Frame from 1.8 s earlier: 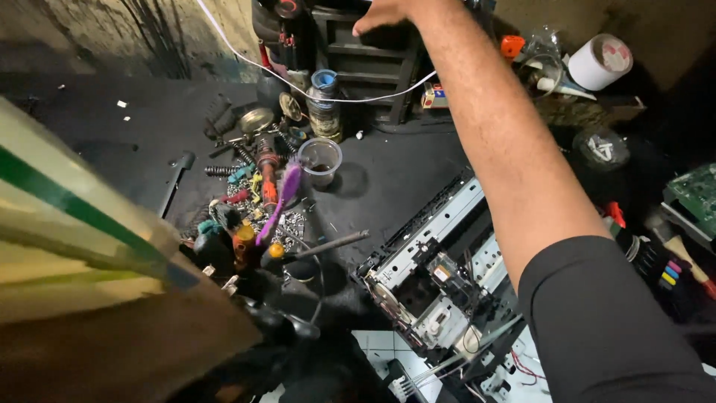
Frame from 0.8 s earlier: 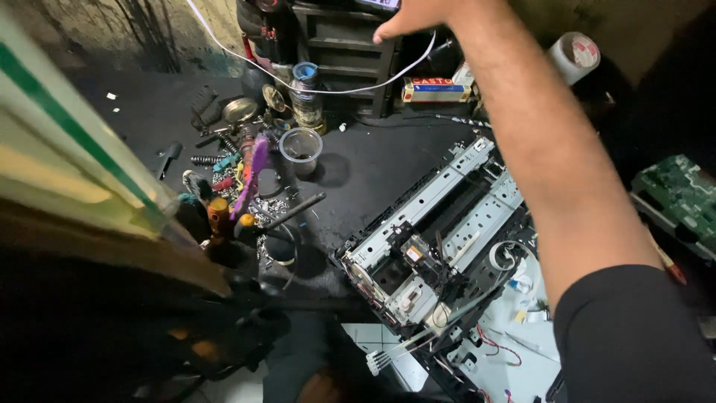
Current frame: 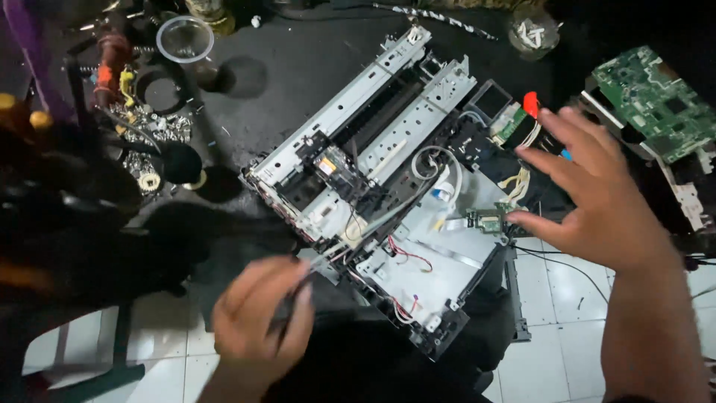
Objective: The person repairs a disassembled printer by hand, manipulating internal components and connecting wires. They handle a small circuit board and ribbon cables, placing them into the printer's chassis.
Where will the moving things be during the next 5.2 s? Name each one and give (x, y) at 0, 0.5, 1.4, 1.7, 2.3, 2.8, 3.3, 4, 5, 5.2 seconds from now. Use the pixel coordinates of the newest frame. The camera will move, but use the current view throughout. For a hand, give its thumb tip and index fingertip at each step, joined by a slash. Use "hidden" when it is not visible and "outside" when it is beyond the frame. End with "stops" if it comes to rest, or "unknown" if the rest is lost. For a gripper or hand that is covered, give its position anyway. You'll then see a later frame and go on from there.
thin black drive belt: (286, 311) (355, 160) (355, 178) (356, 177) (356, 183) (357, 191) (361, 183) (359, 180) (361, 181) (361, 185)
left hand: (306, 287)/(308, 265) (356, 202)/(350, 187) (350, 198)/(344, 187) (357, 196)/(350, 186) (354, 204)/(349, 192) (345, 201)/(344, 193) (357, 199)/(351, 193) (347, 199)/(343, 194) (348, 198)/(340, 196) (340, 211)/(337, 209)
right hand: (512, 220)/(520, 151) (404, 188)/(375, 170) (368, 173)/(364, 168) (370, 175)/(368, 170) (370, 176)/(367, 188) (373, 186)/(366, 187) (370, 170)/(372, 172) (368, 166)/(369, 169) (369, 161)/(365, 164) (381, 153)/(377, 158)

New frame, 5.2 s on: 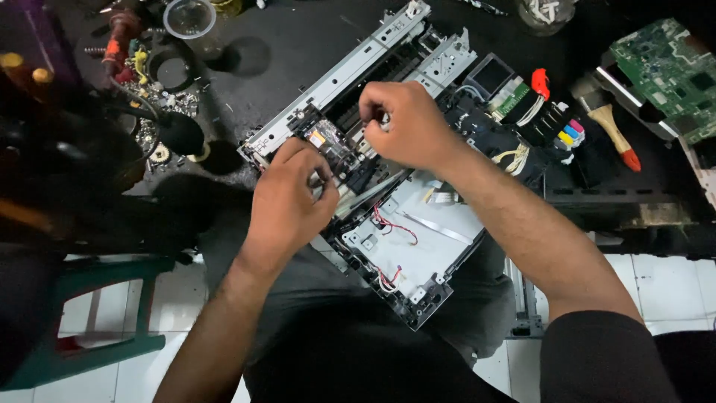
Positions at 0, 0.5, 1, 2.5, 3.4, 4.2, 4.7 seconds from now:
thin black drive belt: (350, 157) (348, 161) (350, 157) (364, 136) (370, 133) (378, 131) (380, 123)
left hand: (327, 181)/(324, 178) (335, 175)/(331, 162) (339, 177)/(331, 166) (272, 242)/(276, 223) (297, 215)/(282, 200) (299, 208)/(303, 202) (307, 204)/(303, 187)
right hand: (373, 127)/(367, 131) (359, 141)/(351, 133) (357, 137)/(359, 136) (429, 81)/(418, 76) (461, 44)/(453, 31) (462, 45)/(464, 42) (469, 26)/(475, 24)

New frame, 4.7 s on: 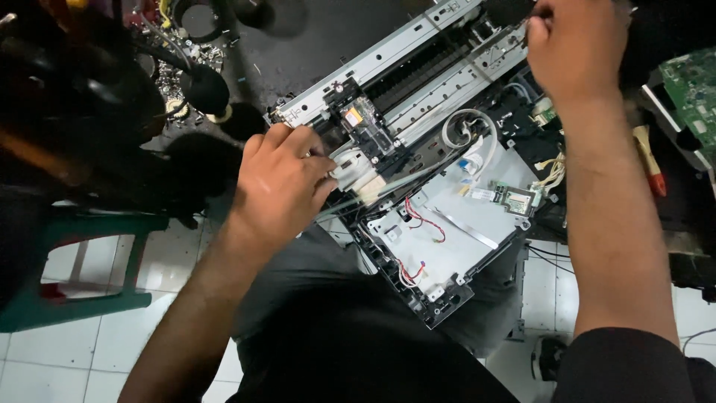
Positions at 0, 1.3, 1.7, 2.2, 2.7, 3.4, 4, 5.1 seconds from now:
left hand: (334, 184)/(332, 166) (336, 171)/(334, 174) (335, 167)/(334, 174) (333, 169)/(334, 172) (337, 171)/(334, 171) (334, 180)/(330, 164) (337, 172)/(332, 170) (342, 177)/(327, 170)
right hand: (534, 18)/(542, 17) (476, 21)/(474, 3) (507, 18)/outside (522, 16)/(510, 2) (485, 37)/(488, 29) (513, 29)/(517, 31) (513, 31)/(518, 30) (515, 38)/(522, 28)

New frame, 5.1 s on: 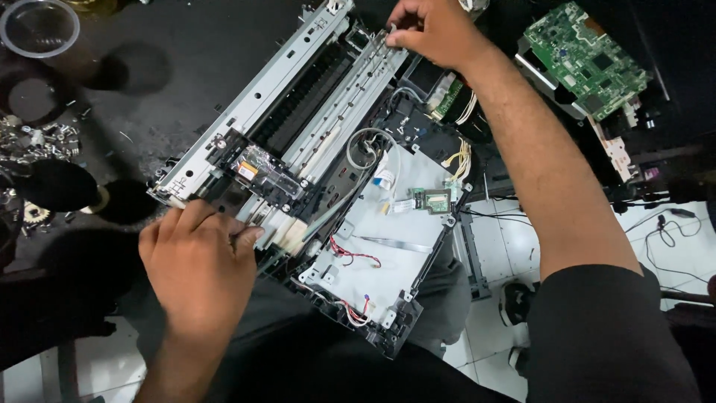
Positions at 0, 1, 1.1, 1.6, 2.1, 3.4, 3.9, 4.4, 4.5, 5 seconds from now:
clear plastic encoder strip: hidden hidden hidden hidden hidden (501, 149) (450, 141) (457, 138) (477, 139) outside
right hand: (387, 40)/(390, 30) (392, 39)/(383, 16) (398, 43)/(381, 13) (390, 35)/(402, 39) (383, 32)/(385, 14) (508, 141)/(508, 137) (459, 136)/(461, 126) (465, 133)/(471, 129) (483, 129)/(488, 127) outside

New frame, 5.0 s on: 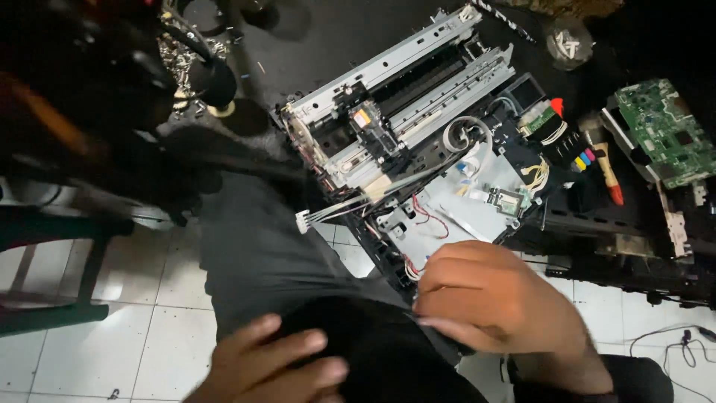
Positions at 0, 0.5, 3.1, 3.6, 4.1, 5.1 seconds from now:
white ribbon cable: (468, 137) (468, 137) (468, 137) (468, 137) (468, 137) (475, 166)
clear plastic encoder strip: (386, 302) (373, 308) (464, 215) stops
left hand: (337, 394)/(350, 387) (384, 387)/(393, 339) unknown
right hand: (413, 316)/(424, 315) (421, 362)/(427, 357) (591, 276)/(575, 272) (527, 210)/(548, 183) (507, 215)/(525, 182) (507, 191)/(503, 189)

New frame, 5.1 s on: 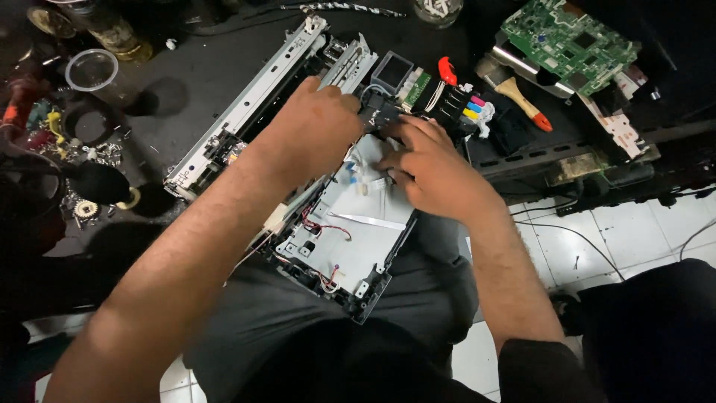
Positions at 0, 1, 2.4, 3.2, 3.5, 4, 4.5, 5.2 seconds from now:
small green circuit board: hidden (362, 130) (362, 115) (300, 137) (283, 127) (266, 141) (288, 156) (279, 153)
white ribbon cable: (358, 160) (312, 153) (291, 171) (255, 192) (272, 195) (243, 184) (255, 202) (267, 197)
left hand: (335, 134)/(343, 141) (269, 147)/(281, 122) (277, 184)/(282, 165) (247, 221)/(236, 179) (262, 219)/(245, 189) (206, 175)/(198, 155) (228, 178)/(230, 158) (261, 218)/(254, 205)
right hand: (387, 173)/(391, 171) (387, 183)/(374, 182) (339, 146)/(314, 123) (248, 160)/(213, 139) (273, 151)/(225, 152) (268, 143)/(206, 134) (225, 172)/(236, 154) (250, 166)/(255, 162)

